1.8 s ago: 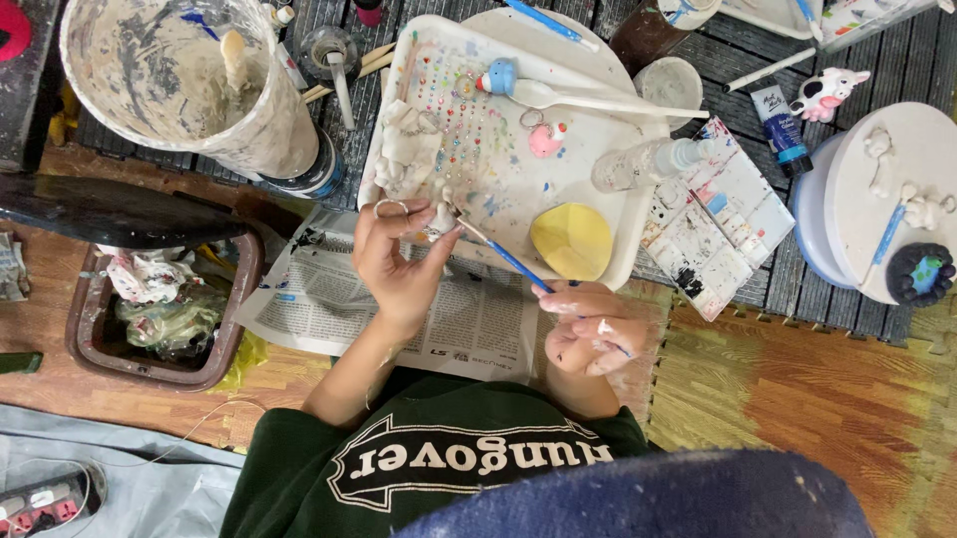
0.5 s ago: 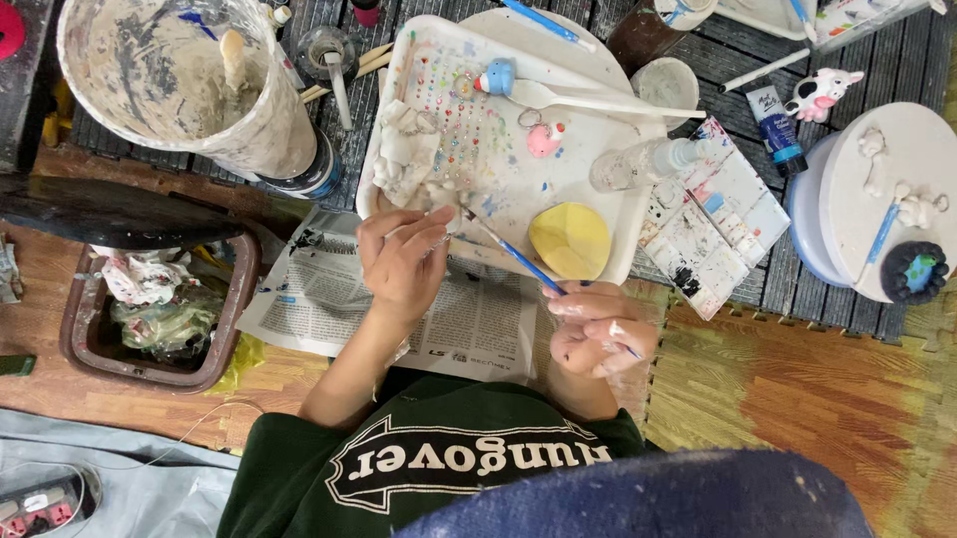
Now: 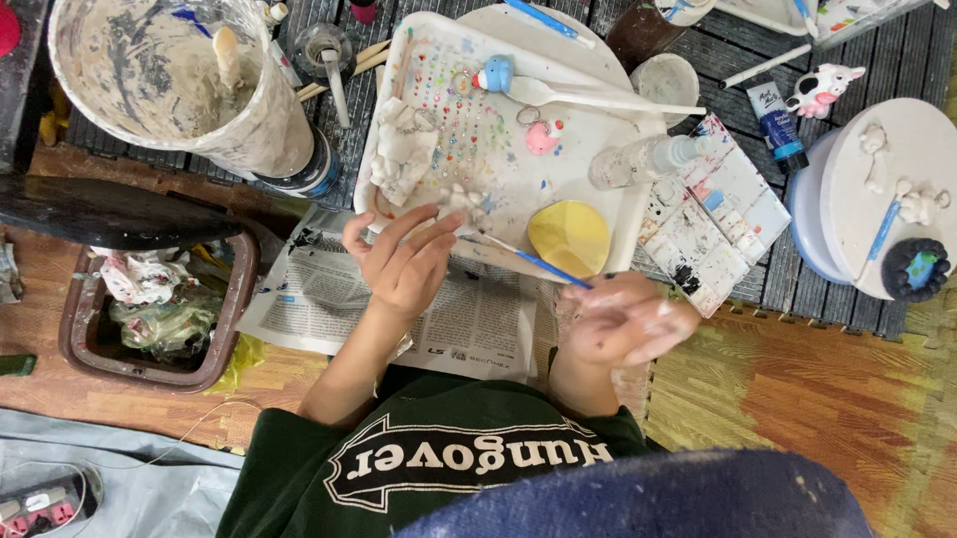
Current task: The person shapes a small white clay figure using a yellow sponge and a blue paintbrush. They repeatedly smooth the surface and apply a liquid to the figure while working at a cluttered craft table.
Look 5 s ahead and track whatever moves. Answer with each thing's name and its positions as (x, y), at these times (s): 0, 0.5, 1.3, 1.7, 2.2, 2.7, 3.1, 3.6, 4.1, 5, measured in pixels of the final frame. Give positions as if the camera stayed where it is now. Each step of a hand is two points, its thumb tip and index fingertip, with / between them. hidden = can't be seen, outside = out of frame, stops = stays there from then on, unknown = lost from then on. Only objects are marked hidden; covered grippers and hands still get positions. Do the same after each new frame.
small white clay figure with key ring: (464, 206) (473, 201) (469, 202) (469, 192) (479, 190) (478, 187) (471, 184) (469, 182) (460, 178) (460, 177)
blue paintbrush: (553, 271) (551, 266) (555, 266) (586, 228) (611, 243) (596, 219) (590, 220) (595, 208) (586, 218) (566, 200)
left hand: (440, 228)/(442, 240) (448, 227)/(450, 230) (441, 221)/(446, 230) (454, 216)/(448, 209) (473, 207)/(456, 177) (472, 210)/(453, 185) (473, 211)/(444, 190) (465, 206)/(441, 189) (458, 202)/(436, 185) (454, 197)/(439, 173)
right hand: (632, 319)/(649, 305) (622, 326)/(633, 305) (638, 311)/(638, 298) (678, 266)/(672, 247) (696, 261)/(670, 233) (675, 232)/(650, 221) (667, 232)/(643, 225) (667, 218)/(640, 216) (658, 231)/(637, 226) (633, 217)/(621, 208)

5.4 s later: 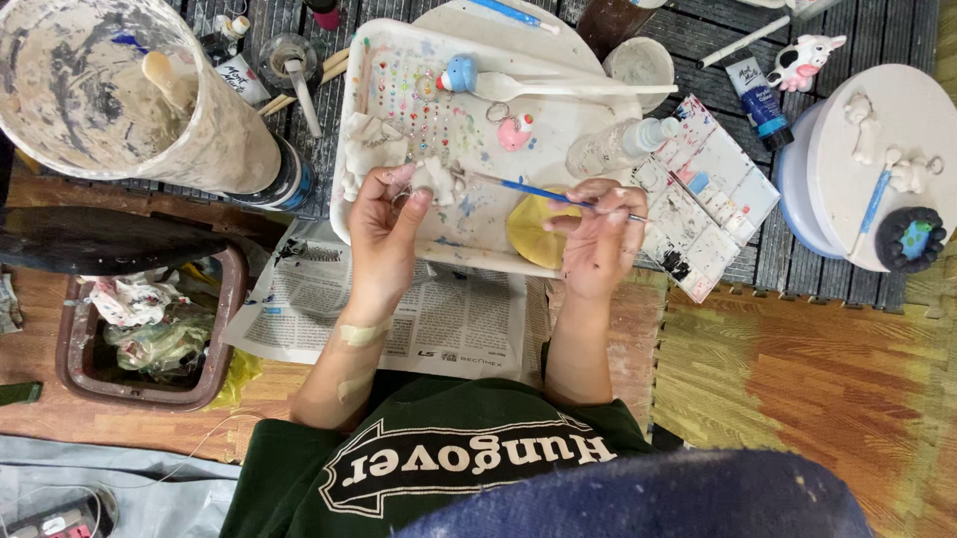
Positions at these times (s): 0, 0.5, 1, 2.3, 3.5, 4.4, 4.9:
small white clay figure with key ring: (437, 181) (435, 179) (432, 179) (407, 177) (419, 183) (424, 189) (429, 192)
blue paintbrush: (550, 196) (557, 200) (565, 195) hidden (552, 224) (542, 220) (563, 227)
left hand: (424, 192)/(415, 170) (422, 192)/(410, 171) (412, 189)/(410, 164) (398, 196)/(396, 174) (413, 207)/(395, 190) (418, 209)/(402, 184) (423, 216)/(409, 182)

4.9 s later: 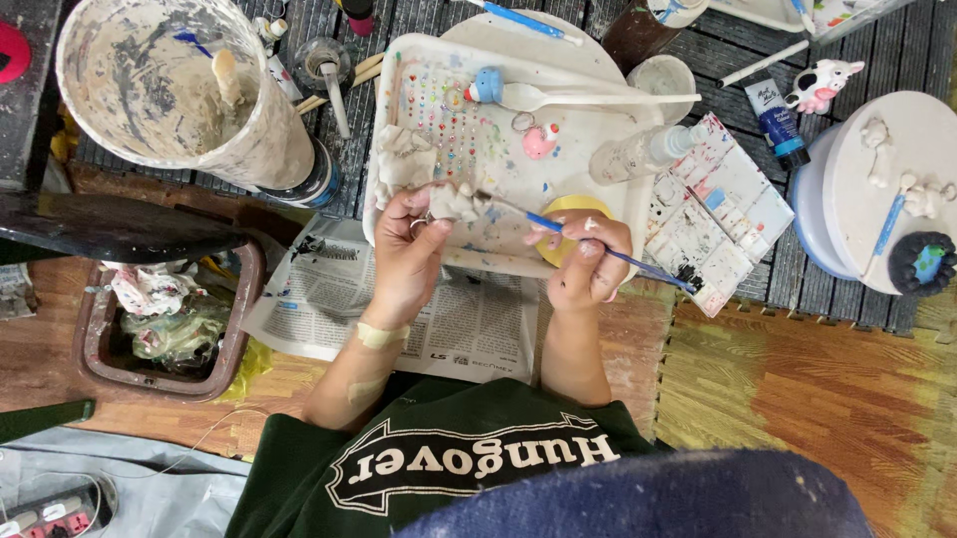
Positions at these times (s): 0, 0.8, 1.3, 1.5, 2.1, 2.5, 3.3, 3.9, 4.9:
small white clay figure with key ring: (453, 202) (452, 207) (448, 205) (450, 206) (452, 206) (449, 206) (445, 196) (443, 196) (434, 191)
blue paintbrush: (583, 241) (571, 270) (558, 257) (560, 257) (569, 258) (562, 259) (566, 273) (564, 269) (573, 267)
left hand: (446, 224)/(435, 191) (457, 231)/(429, 206) (453, 228)/(426, 205) (455, 229)/(428, 206) (455, 229)/(429, 206) (454, 227)/(428, 205) (444, 222)/(420, 202) (442, 220)/(420, 200) (420, 204)/(422, 185)
right hand: (587, 243)/(578, 227) (566, 268)/(563, 250) (560, 261)/(558, 245) (562, 264)/(556, 246) (566, 258)/(563, 244) (563, 263)/(558, 248) (561, 266)/(551, 249) (562, 267)/(553, 254) (573, 273)/(570, 252)

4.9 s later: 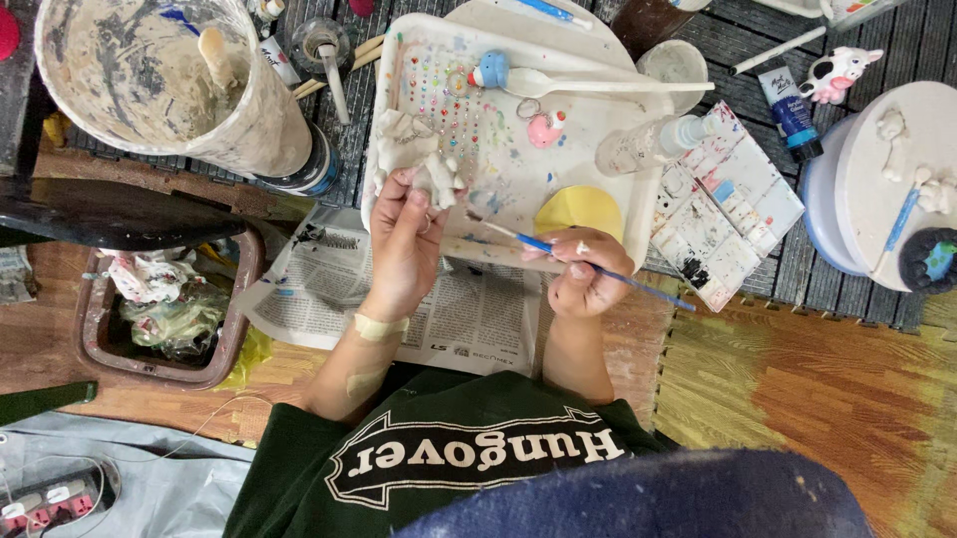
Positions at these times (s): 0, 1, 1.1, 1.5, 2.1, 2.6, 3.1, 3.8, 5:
small white clay figure with key ring: (437, 179) (442, 184) (441, 184) (440, 183) (438, 186) (447, 190) (477, 208) (479, 214) (469, 207)
blue paintbrush: (579, 262) (564, 264) (546, 272) (548, 269) (552, 266) (575, 266) (605, 261) (578, 286) (592, 256)
left hand: (422, 193)/(423, 173) (436, 204)/(426, 183) (436, 206)/(424, 165) (439, 204)/(431, 164) (441, 207)/(429, 169) (455, 215)/(430, 177) (471, 227)/(462, 207) (480, 234)/(463, 219) (455, 223)/(446, 216)
right hand: (579, 268)/(576, 246) (566, 274)/(563, 252) (550, 278)/(545, 257) (551, 277)/(548, 257) (559, 279)/(556, 254) (583, 277)/(581, 252) (620, 267)/(609, 251) (585, 292)/(591, 276) (605, 264)/(594, 248)

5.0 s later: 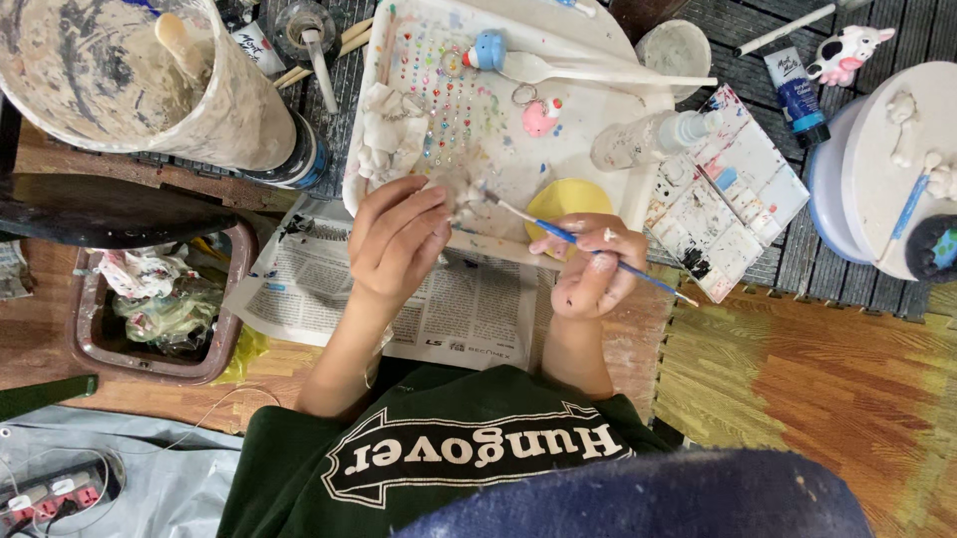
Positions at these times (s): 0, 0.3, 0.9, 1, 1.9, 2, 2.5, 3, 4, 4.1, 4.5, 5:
small white clay figure with key ring: (462, 199) (449, 200) (444, 201) (448, 203) (448, 204) (448, 202) (445, 206) (455, 212) (475, 224) (483, 218) (483, 213) (457, 200)
blue paintbrush: (589, 248) (596, 249) (575, 266) (567, 269) (616, 264) (609, 261) (559, 285) (601, 258) (525, 188) (538, 187) (543, 188) (558, 191)
left hand: (449, 215)/(438, 208) (442, 210)/(428, 200) (440, 217)/(429, 223) (441, 217)/(433, 226) (441, 213)/(428, 225) (434, 213)/(425, 215) (440, 213)/(434, 218) (448, 211)/(440, 214) (461, 230)/(445, 215) (463, 236)/(447, 195) (469, 241)/(467, 188) (459, 228)/(446, 179)
right hand: (603, 257)/(592, 240) (610, 251)/(599, 236) (577, 275)/(586, 250) (570, 279)/(575, 256) (630, 268)/(625, 249) (620, 267)/(616, 250) (562, 285)/(565, 268) (610, 262)/(604, 240) (471, 255)/(524, 222) (478, 252)/(535, 220) (480, 242)/(537, 218) (525, 223)/(546, 213)

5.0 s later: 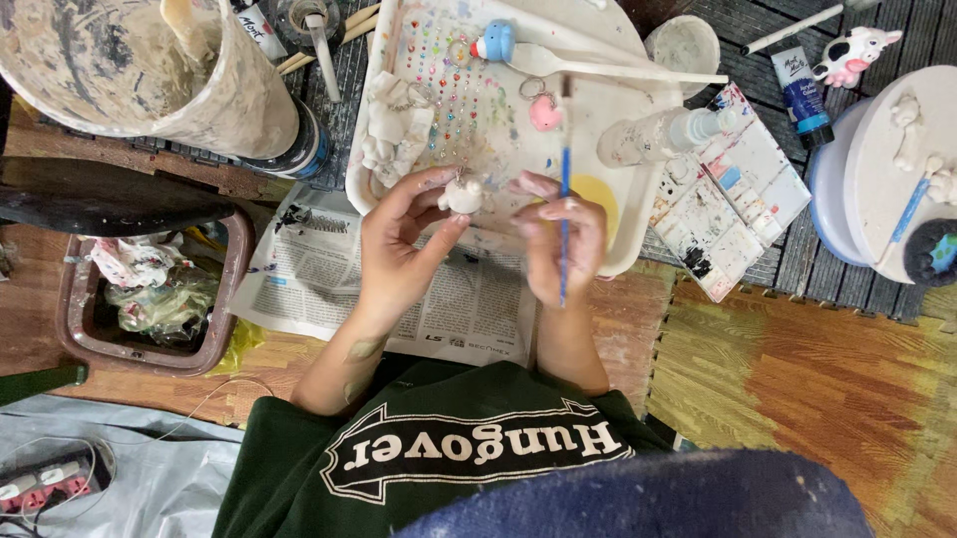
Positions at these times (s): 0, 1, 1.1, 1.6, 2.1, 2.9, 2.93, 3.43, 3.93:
blue paintbrush: (565, 187) (599, 233) (608, 229) (582, 266) (586, 257) (599, 263) (600, 263) (596, 242) (600, 244)
left hand: (464, 223)/(451, 172) (465, 227)/(452, 180) (464, 228)/(450, 182) (468, 223)/(439, 190) (470, 224)/(444, 197) (470, 228)/(465, 192) (469, 226)/(464, 192) (466, 226)/(475, 199) (463, 226)/(477, 204)
right hand: (530, 218)/(552, 209) (614, 235)/(598, 221) (614, 229)/(597, 215) (580, 273)/(579, 251) (581, 260)/(578, 236) (600, 259)/(594, 239) (599, 259)/(592, 240) (592, 238)/(576, 223) (593, 244)/(578, 228)

